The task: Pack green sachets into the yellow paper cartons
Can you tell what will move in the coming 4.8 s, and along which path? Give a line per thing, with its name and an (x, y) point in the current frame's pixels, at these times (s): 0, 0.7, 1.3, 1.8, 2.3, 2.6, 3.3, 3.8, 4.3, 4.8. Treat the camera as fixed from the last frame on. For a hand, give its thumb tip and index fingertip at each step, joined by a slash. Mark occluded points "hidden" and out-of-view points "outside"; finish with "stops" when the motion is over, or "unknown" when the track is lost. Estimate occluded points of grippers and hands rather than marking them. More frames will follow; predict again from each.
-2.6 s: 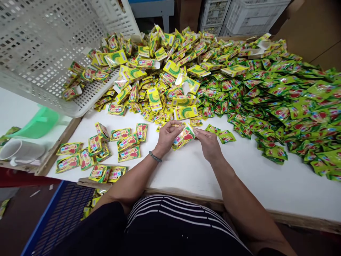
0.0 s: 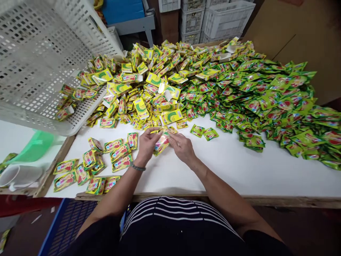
yellow paper carton: (161, 143) (124, 157) stops
yellow paper carton: (172, 117) (172, 117) (172, 117) (173, 116) (172, 122) (171, 126) (172, 137) (176, 144) (174, 145) (173, 146)
green sachet: (197, 131) (194, 131) (184, 133) (193, 127) (199, 123) (189, 131) (191, 129) (187, 134) (181, 136) (179, 137)
left hand: (162, 133)/(159, 131) (172, 143)/(173, 141) (181, 137)/(177, 137) (182, 127)/(178, 122) unknown
right hand: (170, 138)/(165, 132) (192, 131)/(194, 130) (180, 131)/(182, 133) (189, 128)/(191, 128) (194, 124)/(196, 122) (186, 132)/(188, 127) (189, 128)/(191, 124) (184, 135)/(187, 134) (182, 132)/(183, 132) (179, 134)/(182, 135)

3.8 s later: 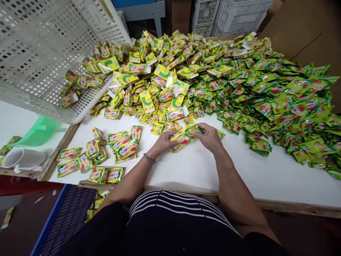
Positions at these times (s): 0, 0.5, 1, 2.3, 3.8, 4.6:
yellow paper carton: (180, 141) (178, 141) (177, 142) (174, 143) (148, 142) (120, 131)
green sachet: (193, 131) (186, 132) (182, 133) hidden hidden hidden
green sachet: (221, 134) (221, 134) (221, 134) (221, 134) (212, 134) hidden
left hand: (184, 142)/(183, 137) (185, 141)/(184, 135) (183, 142)/(182, 134) (177, 135)/(172, 129) (149, 135)/(148, 132) (174, 116)/(171, 108)
right hand: (189, 132)/(192, 131) (188, 129)/(188, 129) (184, 131)/(187, 132) (180, 133)/(178, 128) (208, 128)/(209, 124) unknown

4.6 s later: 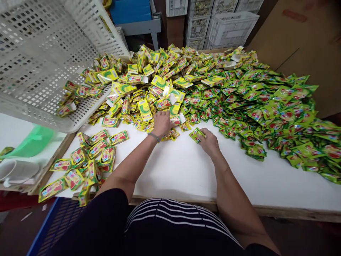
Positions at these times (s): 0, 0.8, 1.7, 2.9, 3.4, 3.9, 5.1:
yellow paper carton: (175, 121) (172, 149) (161, 146) (164, 148) (163, 147) (167, 145) (169, 150)
green sachet: hidden (182, 142) (169, 137) hidden hidden hidden hidden
small yellow sachet: hidden hidden (188, 133) (178, 135) hidden hidden hidden
left hand: (172, 123)/(169, 116) (177, 148)/(175, 144) (168, 142)/(165, 137) (171, 146)/(171, 137) (171, 143)/(169, 135) stops

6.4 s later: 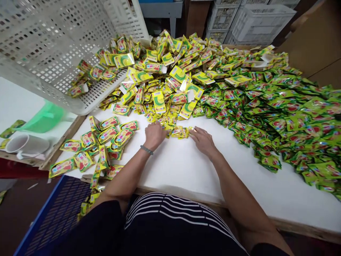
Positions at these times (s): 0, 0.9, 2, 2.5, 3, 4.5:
yellow paper carton: (159, 102) (159, 102) (158, 100) (169, 109) (187, 144) (183, 145)
left hand: (167, 131)/(159, 128) (193, 137)/(190, 138) (164, 114)/(165, 103) (171, 116)/(167, 112) (193, 140)/(187, 139) (188, 136)/(185, 132)
right hand: (193, 135)/(189, 130) (196, 138)/(200, 137) (193, 136)/(194, 135) (195, 135)/(196, 134) (198, 136)/(197, 135) (191, 138)/(188, 140)

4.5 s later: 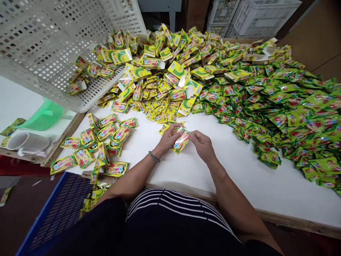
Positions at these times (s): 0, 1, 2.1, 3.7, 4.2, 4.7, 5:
yellow paper carton: hidden hidden hidden hidden hidden (220, 134) (202, 141)
left hand: (186, 132)/(183, 128) (184, 133)/(181, 129) (149, 104)/(143, 93) (170, 79)/(172, 70) (159, 88)/(161, 83) (169, 157)/(167, 149) (171, 151)/(172, 139)
right hand: (189, 134)/(186, 136) (190, 137)/(186, 136) (195, 102)/(199, 96) (183, 74)/(184, 74) (190, 104)/(189, 103) (243, 123)/(248, 123) (213, 146)/(212, 136)

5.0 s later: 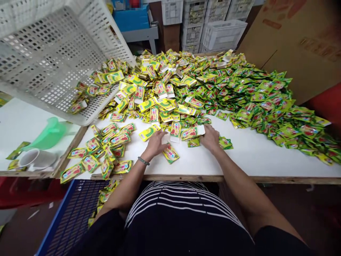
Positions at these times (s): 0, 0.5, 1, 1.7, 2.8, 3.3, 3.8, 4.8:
yellow paper carton: (149, 132) (155, 131) (163, 144) (169, 149) (158, 147) (163, 151) stops
small yellow sachet: hidden hidden hidden hidden (164, 129) (160, 139) hidden hidden
left hand: (168, 144)/(167, 133) (154, 139)/(149, 129) (160, 152)/(159, 147) (162, 151)/(163, 145) (150, 140)/(148, 139) (155, 143)/(156, 142) (156, 144)/(157, 140) (154, 141)/(152, 137)
right hand: (201, 134)/(200, 127) (221, 129)/(221, 124) (181, 142)/(180, 138) (166, 140)/(167, 138) (162, 128)/(165, 128) (162, 135)/(159, 137) (160, 140)/(158, 132) (157, 140)/(155, 139)

